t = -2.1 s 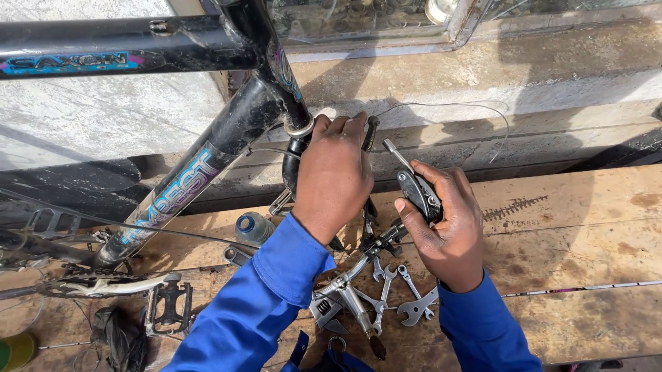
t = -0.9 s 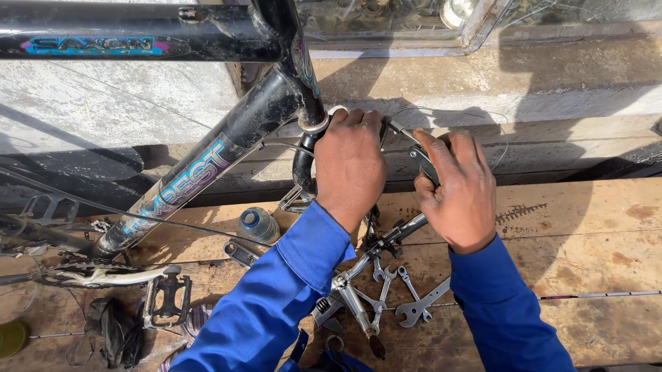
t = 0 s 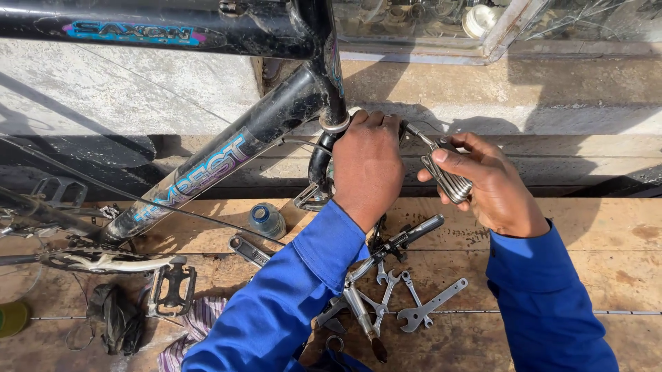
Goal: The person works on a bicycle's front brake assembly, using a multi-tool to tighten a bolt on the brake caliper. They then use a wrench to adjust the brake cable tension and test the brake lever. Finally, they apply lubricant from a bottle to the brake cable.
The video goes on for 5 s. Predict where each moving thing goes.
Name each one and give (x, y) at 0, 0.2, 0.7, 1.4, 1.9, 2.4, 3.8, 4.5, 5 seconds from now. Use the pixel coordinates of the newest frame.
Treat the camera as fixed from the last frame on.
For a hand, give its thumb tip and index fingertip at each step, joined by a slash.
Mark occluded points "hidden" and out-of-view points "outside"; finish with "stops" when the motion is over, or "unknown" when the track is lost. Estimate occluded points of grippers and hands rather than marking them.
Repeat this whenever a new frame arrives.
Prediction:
black folding multi-tool: (447, 176) (449, 165) (454, 158) (466, 148) (466, 152) (458, 160) (438, 169) (446, 172) (458, 159)
left hand: (386, 135)/(394, 124) (385, 135)/(394, 125) (388, 146)/(394, 137) (384, 149)/(394, 138) (386, 144)/(394, 139) (384, 148)/(393, 138) (386, 137)/(393, 128) (389, 147)/(396, 139) (388, 148)/(396, 140)
right hand: (438, 154)/(429, 154) (424, 175)/(454, 142) (489, 135)/(456, 129) (457, 137)/(467, 153) (457, 153)/(474, 138) (435, 175)/(462, 138) (434, 147)/(437, 133) (427, 190)/(440, 146) (433, 165)/(449, 141)

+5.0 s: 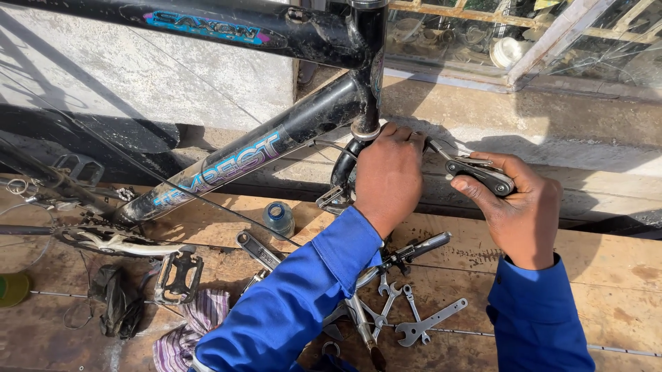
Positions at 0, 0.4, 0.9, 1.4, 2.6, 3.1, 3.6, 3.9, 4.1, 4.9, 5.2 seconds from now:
black folding multi-tool: (480, 176) (487, 172) (487, 173) (484, 175) (464, 330) (488, 332) (469, 322) (450, 327) (450, 307) (441, 339) (441, 339)
small silver socket bit: (433, 145) (434, 145) (433, 144) (433, 146) (427, 301) (446, 277) hidden hidden hidden hidden hidden
left hand: (411, 159)/(419, 152) (409, 161)/(419, 149) (408, 163)/(418, 151) (409, 162)/(418, 150) (446, 162)/(442, 170) (419, 267)/(447, 266) (415, 293)/(416, 287) (406, 299)/(412, 296) (394, 308)/(432, 288) (427, 203)/(412, 215) (410, 202)/(398, 219)
right hand: (455, 180)/(472, 158) (485, 158)/(490, 155) (505, 153)/(490, 174) (506, 154)/(486, 170) (472, 331)/(455, 311) (501, 333)/(480, 311) (491, 312)/(460, 319) (470, 322)/(443, 309) (439, 309)/(451, 294) (386, 305)/(397, 284) (381, 305)/(396, 284)

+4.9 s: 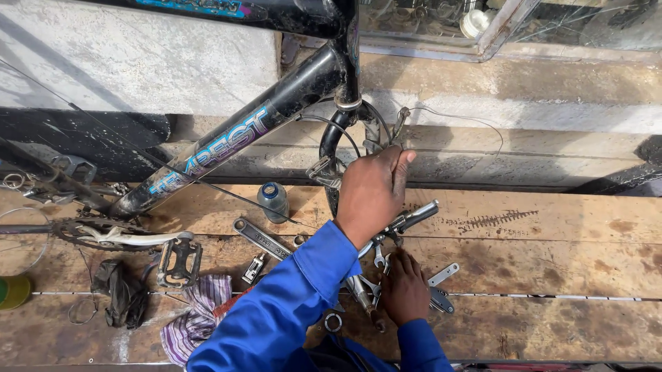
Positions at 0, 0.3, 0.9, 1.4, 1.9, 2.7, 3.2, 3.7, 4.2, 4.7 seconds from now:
silver handlebar with stem and brake levers: (362, 251) (362, 251) (362, 251) (344, 263) stops
black brake cable with curved silver guide tube: (392, 162) (392, 162) (392, 162) (400, 169) (393, 161) (410, 165) (401, 175) (399, 173) (396, 171) (390, 181)
left hand: (410, 156)/(398, 173) (394, 156)/(385, 177) (314, 263)/(325, 243) (302, 280)/(312, 265) (263, 303)/(255, 281) (278, 303)/(261, 280) (288, 298)/(263, 269) (294, 279)/(285, 274) (296, 273)/(290, 277) (288, 281)/(284, 271)
right hand: (383, 274)/(392, 254) (379, 276)/(391, 254) (383, 281)/(388, 260) (421, 164)/(394, 158) (406, 145)/(385, 152) (404, 145)/(383, 152) (397, 158)/(379, 165) (401, 168)/(376, 171) (399, 165)/(373, 178) (390, 165)/(364, 183)

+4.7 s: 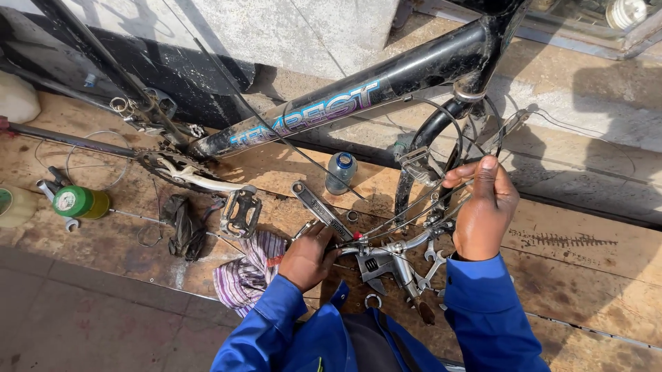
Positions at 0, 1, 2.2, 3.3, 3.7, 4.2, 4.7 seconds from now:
silver handlebar with stem and brake levers: (395, 248) (379, 247) stops
black brake cable with curved silver guide tube: (482, 176) (472, 176) (472, 172) (468, 166) (475, 165) (477, 164) (479, 169)
left hand: (339, 253)/(336, 242) (319, 247)/(319, 238) (306, 266)/(293, 240) (317, 252)/(291, 231) (300, 251)/(287, 224) (295, 254)/(282, 226) (303, 255)/(292, 228)
right hand: (495, 159)/(456, 172) (498, 159)/(463, 169) (475, 165)/(446, 180) (464, 165)/(442, 179) (474, 162)/(449, 175) (479, 163)/(454, 178) (488, 159)/(463, 175)

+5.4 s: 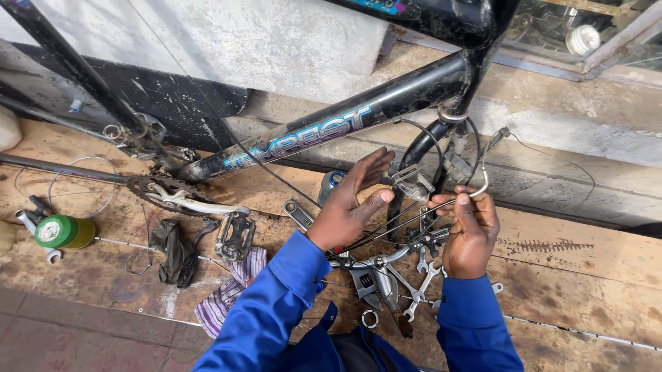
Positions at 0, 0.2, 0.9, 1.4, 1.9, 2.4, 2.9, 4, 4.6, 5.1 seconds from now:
black brake cable with curved silver guide tube: (481, 189) (478, 191) (478, 189) (484, 191) (485, 188) (470, 180) (465, 164) (472, 155) stops
left hand: (392, 194)/(384, 150) (405, 183)/(401, 136) (404, 192)/(399, 156) (404, 185)/(400, 153) (404, 189)/(400, 163) (410, 240)/(404, 240) (400, 208)/(392, 212) (432, 281)/(437, 266) (340, 257)/(342, 262) (287, 273)/(279, 270)
right hand: (467, 191)/(459, 189) (459, 204)/(455, 194) (515, 182)/(505, 170) (509, 165)/(511, 141) (515, 175)/(501, 158) (451, 217)/(449, 197) (429, 227)/(431, 187) (472, 291)/(467, 311) (418, 301)/(419, 284) (416, 276)/(408, 297)

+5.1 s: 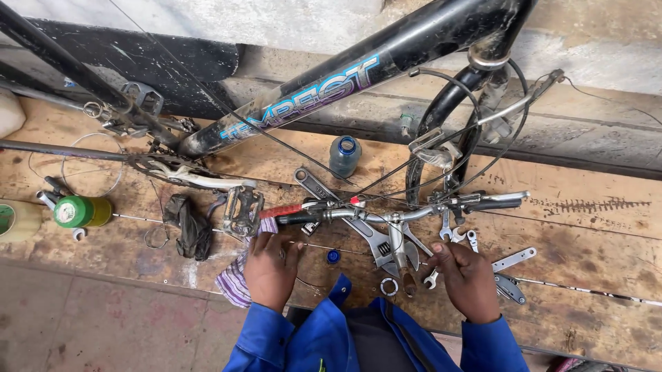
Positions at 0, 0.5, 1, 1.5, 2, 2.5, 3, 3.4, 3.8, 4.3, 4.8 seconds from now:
small silver and black folding tool: (310, 226) (309, 226) (372, 244) (430, 261) (434, 264) (431, 281) (441, 269) (438, 272) (439, 280) (434, 274) (435, 273)
small silver socket bit: hidden hidden (430, 250) (451, 243) (456, 250) hidden hidden hidden hidden hidden hidden
left hand: (298, 245)/(289, 241) (319, 232)/(299, 232) (363, 258)/(346, 261) (426, 289)/(399, 262) (427, 279)/(415, 262) (412, 268)/(393, 278) (425, 285)/(412, 244) (447, 301)/(433, 253) (446, 301)/(432, 265) (443, 288)/(417, 278) (420, 277)/(428, 284)
right hand: (435, 248)/(426, 269) (416, 258)/(412, 250) (440, 259)/(425, 248) (435, 267)/(415, 232) (442, 270)/(421, 245) (429, 278)/(434, 255) (460, 275)/(454, 264) (451, 278)/(442, 268) (445, 278)/(436, 275) (461, 292)/(434, 274) (438, 270)/(427, 276)

